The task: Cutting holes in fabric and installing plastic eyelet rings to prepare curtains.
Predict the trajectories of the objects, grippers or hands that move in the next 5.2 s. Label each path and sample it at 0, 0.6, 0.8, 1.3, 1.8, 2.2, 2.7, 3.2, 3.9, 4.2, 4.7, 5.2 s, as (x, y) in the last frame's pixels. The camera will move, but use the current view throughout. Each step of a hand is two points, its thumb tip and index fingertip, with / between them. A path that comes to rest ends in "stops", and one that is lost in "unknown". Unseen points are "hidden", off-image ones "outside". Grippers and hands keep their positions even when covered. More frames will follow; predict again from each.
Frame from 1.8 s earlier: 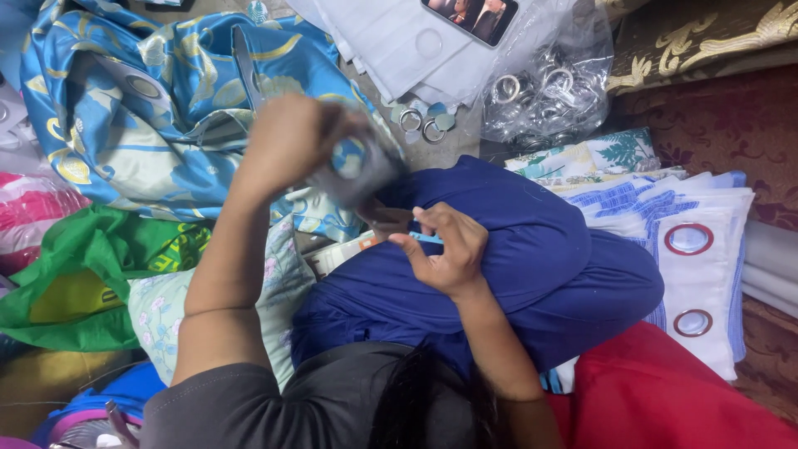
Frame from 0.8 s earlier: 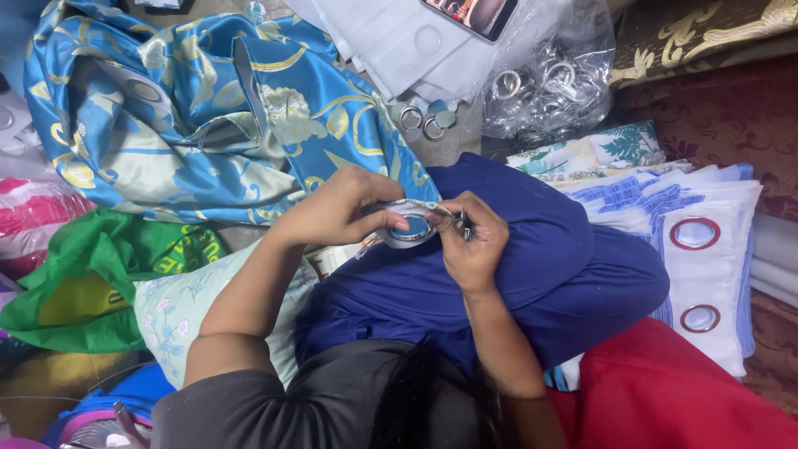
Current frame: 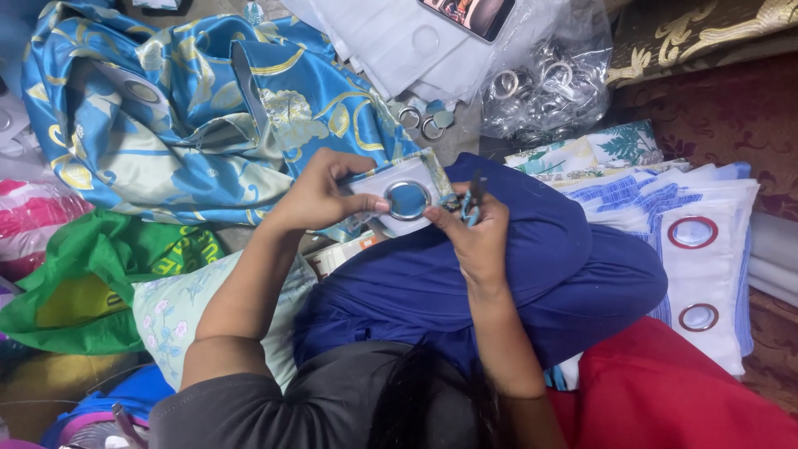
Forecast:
blue-handled thread snips: (468, 205) (478, 203) (486, 197) (487, 213) (411, 267) (403, 267) (395, 234) (424, 205) (417, 197) (420, 205) (411, 210) (407, 222)
silver eyelet ring: (407, 200) (405, 202) (409, 196) (423, 203) (360, 238) (374, 212) hidden hidden hidden hidden hidden hidden
left hand: (388, 207)/(380, 197) (330, 188)/(326, 190) (330, 190)/(336, 189) (332, 202)/(334, 179) (203, 48)/(192, 72) (289, 105)/(331, 103) (242, 59)/(267, 60) (398, 181)/(389, 167) (403, 182)/(396, 168) (405, 187)/(398, 170) (393, 190)/(393, 165) (387, 202)/(376, 187)
right hand: (421, 205)/(443, 192) (416, 217)/(436, 199) (437, 200)/(449, 191) (446, 201)/(461, 201) (379, 260)/(379, 258) (408, 235)/(397, 243) (402, 233)/(397, 226) (437, 200)/(406, 211) (427, 195)/(405, 213) (424, 196)/(412, 220) (418, 203)/(404, 226) (401, 210)/(395, 231)

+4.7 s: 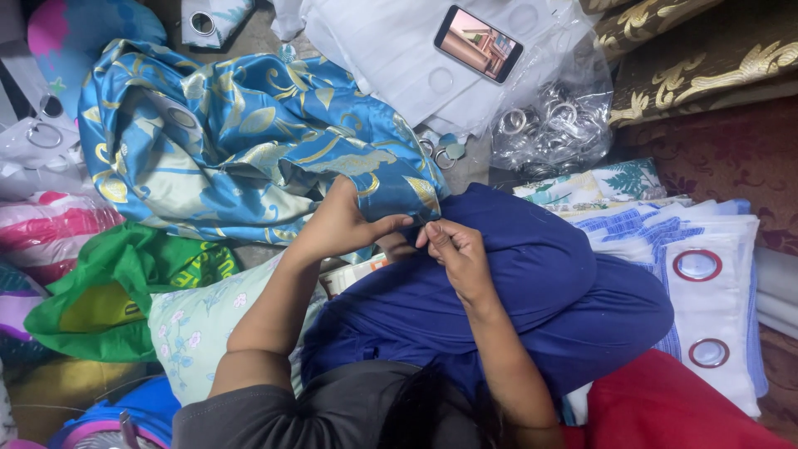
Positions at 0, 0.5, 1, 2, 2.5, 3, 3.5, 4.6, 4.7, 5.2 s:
blue-handled thread snips: (424, 228) (420, 239) (424, 244) (397, 242) (404, 239) (410, 237) (414, 230) (417, 218) stops
left hand: (410, 206)/(411, 184) (403, 218)/(394, 204) (391, 237)/(359, 226) (362, 221)/(374, 211) (382, 213)/(384, 208) (386, 199)/(389, 201) (390, 196)/(395, 191) (375, 187)/(374, 172) (368, 190)/(367, 176) (376, 190)/(377, 168)
right hand: (431, 222)/(417, 244) (415, 227)/(408, 247) (403, 230)/(403, 245) (390, 245)/(409, 235) (394, 241)/(414, 235) (392, 237)/(415, 232) (397, 229)/(416, 229) (396, 219)/(426, 202) (393, 217)/(428, 200) (396, 221)/(429, 207)

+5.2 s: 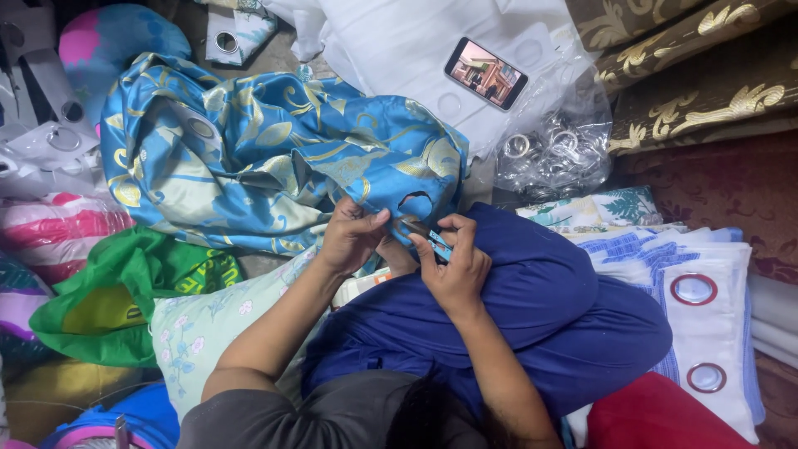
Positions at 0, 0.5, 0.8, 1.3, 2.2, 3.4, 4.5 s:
blue and gold satin curtain: (277, 160) (276, 160) (277, 159) (282, 159) (266, 151) (267, 145) (285, 155)
blue-handled thread snips: (430, 239) (429, 237) (429, 238) (435, 240) (421, 250) (436, 248) (486, 243)
silver eyelet ring: (455, 177) (455, 177) (455, 177) (455, 177) (455, 177) (421, 238) (445, 230)
left hand: (393, 207)/(395, 186) (389, 209)/(389, 182) (397, 213)/(394, 179) (411, 225)/(402, 184) (363, 155)/(335, 137) (418, 203)/(417, 194) (419, 208)/(431, 177)
right hand: (410, 237)/(442, 225) (410, 236)/(445, 221) (411, 237)/(444, 221) (418, 232)/(442, 224) (400, 256)/(415, 239) (438, 243)/(433, 222) (466, 226)/(471, 216)

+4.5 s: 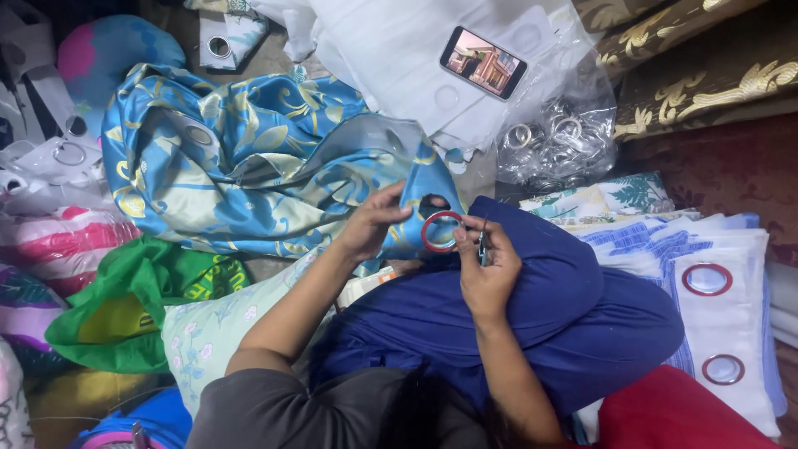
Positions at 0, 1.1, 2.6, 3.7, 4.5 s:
blue and gold satin curtain: (274, 165) (267, 162) (273, 160) (260, 161) (257, 164)
blue-handled thread snips: (483, 246) (484, 236) (474, 246) (520, 240) (520, 255)
silver eyelet ring: hidden hidden hidden (355, 218) (371, 211)
silver eyelet ring: (443, 231) (428, 234) (425, 244) hidden hidden
left hand: (414, 211)/(425, 178) (424, 230)/(425, 225) (411, 232)/(418, 208) (443, 232)/(450, 234) (480, 256)/(464, 233)
right hand: (461, 228)/(466, 218) (446, 230)/(462, 230) (437, 235)/(453, 245) (496, 241)/(519, 224) (511, 261)/(530, 246)

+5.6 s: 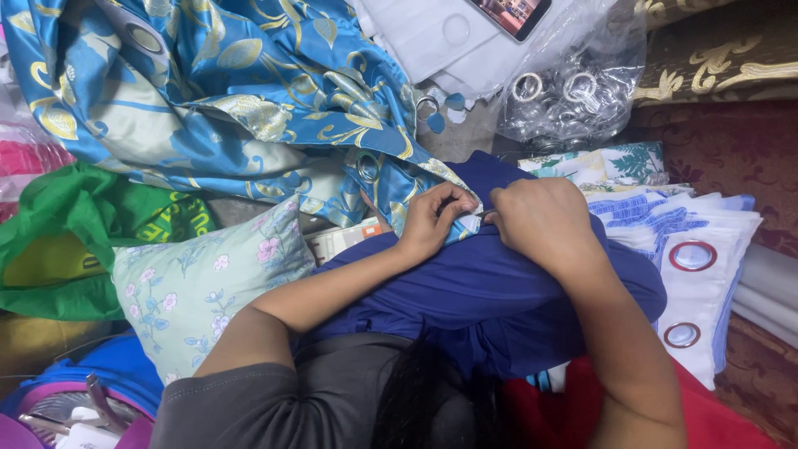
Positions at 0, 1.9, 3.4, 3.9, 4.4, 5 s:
blue and gold satin curtain: (224, 106) hidden (254, 71) (282, 77) (282, 74) (306, 76)
blue-handled thread snips: (489, 216) (388, 243) (504, 125) (461, 188) (460, 191) (467, 194)
right hand: (500, 214)/(507, 209) (401, 241)/(390, 216) (519, 139)/(493, 128) (477, 186)/(457, 219) (468, 187)/(450, 212) (468, 189)/(449, 207)

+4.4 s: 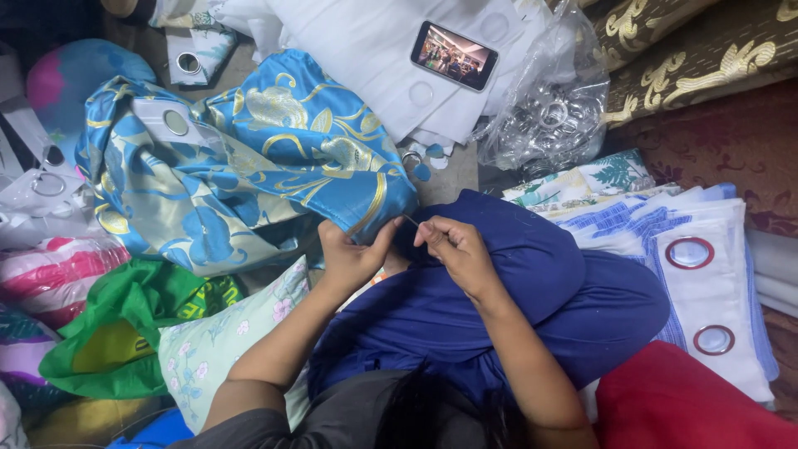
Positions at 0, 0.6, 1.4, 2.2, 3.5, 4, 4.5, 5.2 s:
blue-handled thread snips: (419, 226) (423, 227) (421, 236) (430, 249) (403, 255) (402, 252) (405, 251) (412, 247)
left hand: (397, 219)/(388, 210) (397, 214)/(390, 211) (395, 225)/(391, 219) (396, 242)/(398, 215) (365, 247)/(365, 237) (371, 246)/(356, 237) (376, 239)/(348, 233) (373, 237)/(367, 224)
right hand: (423, 221)/(415, 246) (420, 222)/(411, 242) (416, 229)/(410, 249) (405, 236)/(402, 251) (390, 260)/(408, 244) (390, 257)/(410, 243) (391, 255)/(410, 243) (396, 249)/(412, 241)

